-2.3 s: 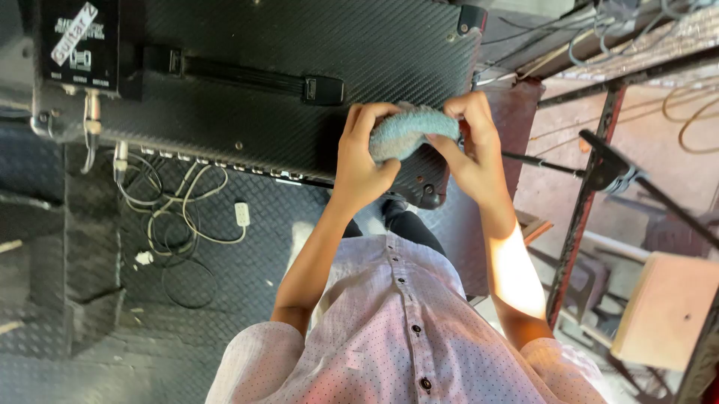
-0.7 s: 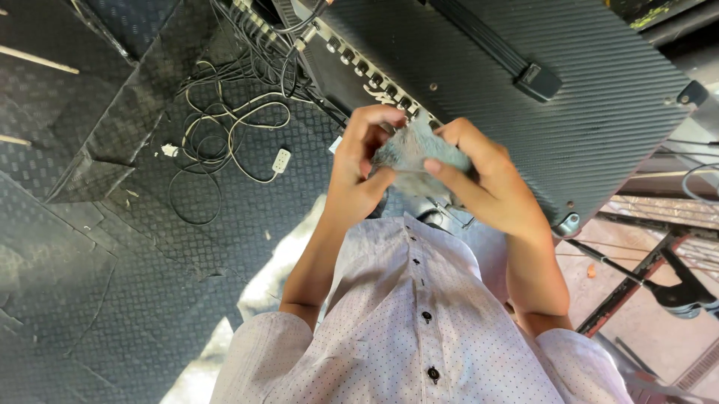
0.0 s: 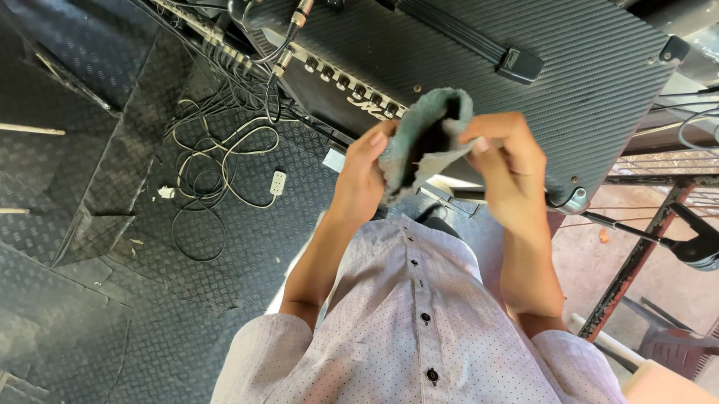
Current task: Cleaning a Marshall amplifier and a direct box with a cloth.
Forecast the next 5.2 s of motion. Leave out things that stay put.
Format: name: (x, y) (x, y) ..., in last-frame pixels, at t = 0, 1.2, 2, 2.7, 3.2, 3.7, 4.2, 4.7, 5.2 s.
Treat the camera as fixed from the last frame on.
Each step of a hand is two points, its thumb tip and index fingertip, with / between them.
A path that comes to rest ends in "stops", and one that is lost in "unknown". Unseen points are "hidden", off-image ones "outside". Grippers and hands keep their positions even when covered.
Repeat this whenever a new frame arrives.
blue-grey cleaning cloth: (425, 143) (453, 155) (450, 135) (455, 140) (438, 135) (438, 147) (448, 135) (438, 128) (379, 125)
left hand: (380, 133)/(410, 124) (438, 105)/(455, 123) (442, 150)/(427, 139) (432, 158)/(421, 132) (429, 159)/(384, 119) (443, 166)/(418, 122) (437, 145)/(427, 131) (421, 152)/(424, 116) (384, 135)/(384, 84)
right hand: (477, 142)/(472, 138) (464, 150)/(476, 134) (473, 128)/(455, 100) (476, 124)/(464, 96) (458, 136)/(472, 71) (463, 151)/(449, 116) (471, 123)/(468, 113) (457, 112)/(481, 73) (386, 161)/(402, 114)

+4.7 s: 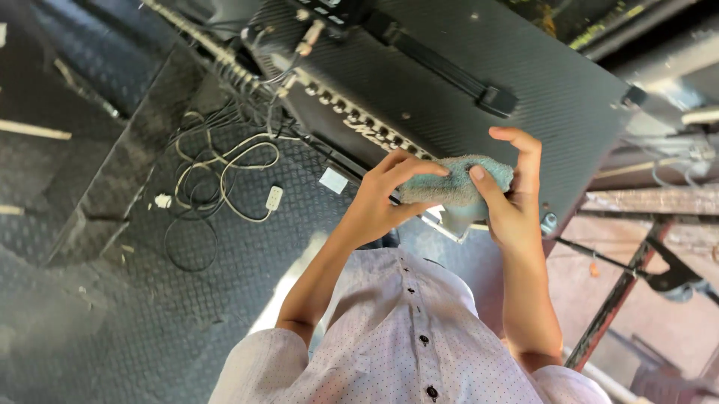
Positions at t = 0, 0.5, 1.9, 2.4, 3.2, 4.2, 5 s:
blue-grey cleaning cloth: (455, 184) (399, 182) (409, 136) (367, 109) (348, 131) (369, 83) (375, 128)
left hand: (438, 206)/(442, 174) (404, 193)/(405, 144) (377, 176)/(398, 147) (341, 132)/(340, 114) (299, 123)/(304, 101) (320, 96)/(318, 69) (334, 93)/(332, 64)
right hand: (473, 168)/(497, 135) (404, 214)/(422, 174) (406, 145)/(403, 127) (357, 134)/(385, 82) (357, 164)/(355, 115) (384, 111)/(376, 70) (390, 145)/(380, 118)

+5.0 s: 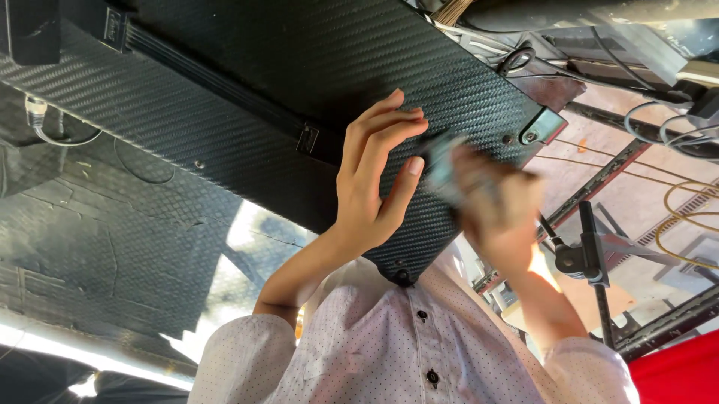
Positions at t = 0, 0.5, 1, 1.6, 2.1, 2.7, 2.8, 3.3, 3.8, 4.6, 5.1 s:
blue-grey cleaning cloth: (449, 168) (426, 194) (435, 166) (421, 96) (371, 170) (342, 185) (388, 186) (392, 209) (339, 184) (451, 204) (415, 178)
left hand: (417, 156)/(420, 125) (416, 152)/(421, 124) (415, 162)/(411, 123) (391, 160)/(384, 137) (358, 166)/(359, 152) (350, 188)/(357, 174) (348, 191)/(355, 176) (351, 193)/(358, 180) (357, 192)/(365, 177) (396, 193)/(388, 173) (414, 188)/(393, 161)
right hand: (465, 187)/(460, 164) (420, 198)/(418, 182) (429, 174)/(422, 148) (436, 138)/(424, 97) (377, 207)/(367, 169) (344, 198)/(349, 180) (374, 213)/(386, 177) (391, 222)/(400, 198) (352, 193)/(360, 175) (459, 209)/(459, 191) (437, 183)/(417, 159)

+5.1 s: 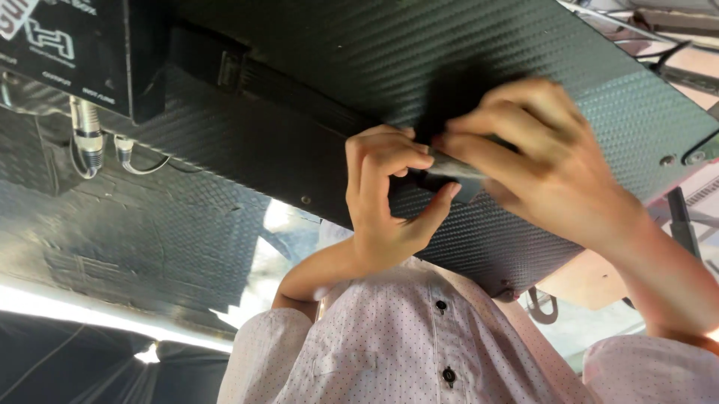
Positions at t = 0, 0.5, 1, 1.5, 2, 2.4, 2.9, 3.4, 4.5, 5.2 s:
blue-grey cleaning cloth: (452, 167) (451, 158) (442, 154) (511, 201) (530, 220) (482, 203) (446, 194) (453, 196) (450, 195) (373, 243)
left hand: (452, 178)/(423, 156) (453, 172)/(425, 152) (446, 174)/(419, 149) (431, 186)/(418, 167) (440, 242)/(442, 232) (415, 240)/(416, 220) (416, 243)/(419, 223) (423, 251)/(422, 235) (430, 251)/(431, 216) (376, 275)/(390, 214)
right hand: (479, 168)/(453, 147) (472, 156)/(448, 132) (459, 152)/(438, 133) (513, 203)/(511, 189) (497, 225)/(548, 203) (444, 212)/(458, 197) (417, 228)/(434, 207) (417, 231)/(433, 219) (427, 208)/(448, 194) (388, 254)/(393, 234)

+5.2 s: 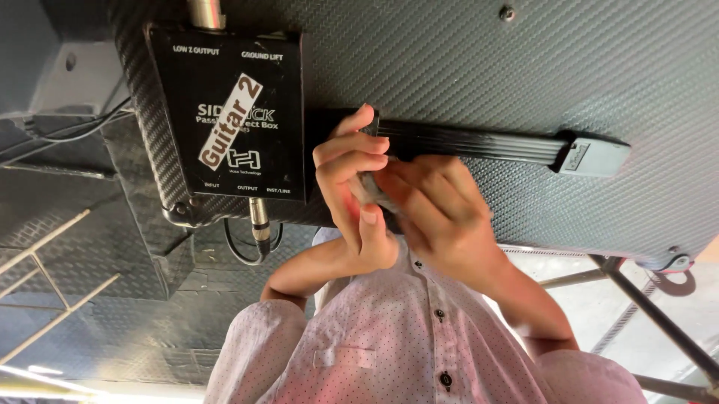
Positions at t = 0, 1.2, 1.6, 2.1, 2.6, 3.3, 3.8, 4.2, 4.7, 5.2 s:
blue-grey cleaning cloth: (375, 193) hidden (492, 156) (476, 144) (411, 145) (449, 124) (465, 116) outside (525, 7) outside
left hand: (374, 207)/(373, 153) (412, 182)/(410, 145) (371, 162)/(374, 132) (377, 150)/(366, 129) (366, 133)/(359, 109) (356, 126)/(360, 98) (394, 134)/(386, 117) (483, 91)/(456, 78) (498, 53)/(468, 42) (500, 66)/(466, 61)
right hand: (398, 203)/(386, 174) (441, 140)/(431, 111) (474, 160)/(471, 148) (392, 141)/(385, 140) (430, 135)/(392, 113) (467, 114)/(427, 109) (491, 116)/(442, 103) outside (529, 8)/outside outside

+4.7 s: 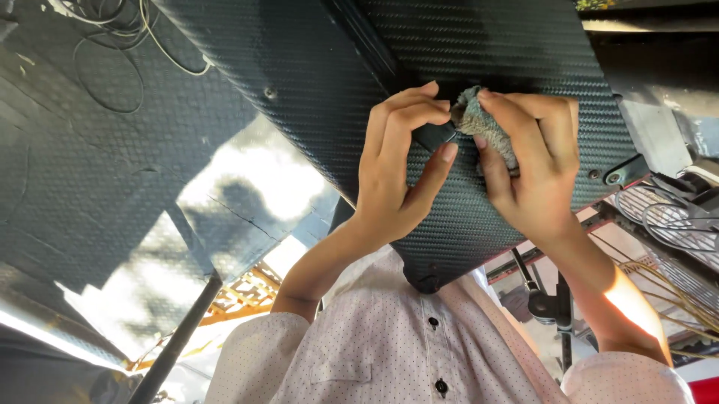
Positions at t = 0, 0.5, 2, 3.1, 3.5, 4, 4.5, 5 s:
blue-grey cleaning cloth: (485, 128) (505, 49) (362, 4) (403, 77) (413, 90) (464, 73) (489, 90) hidden
left hand: (450, 141)/(444, 115) (441, 149)/(429, 125) (417, 88)/(383, 47) (397, 91)/(353, 51) (406, 99)/(367, 56) (464, 133)/(451, 92) (471, 132)/(460, 105) (473, 146)/(468, 125)
right hand: (484, 130)/(489, 93) (508, 79)/(474, 50) outside (399, 82)/(377, 48) (407, 90)/(389, 50) (491, 88)/(465, 51) (494, 111)/(488, 92) (454, 130)/(455, 110)

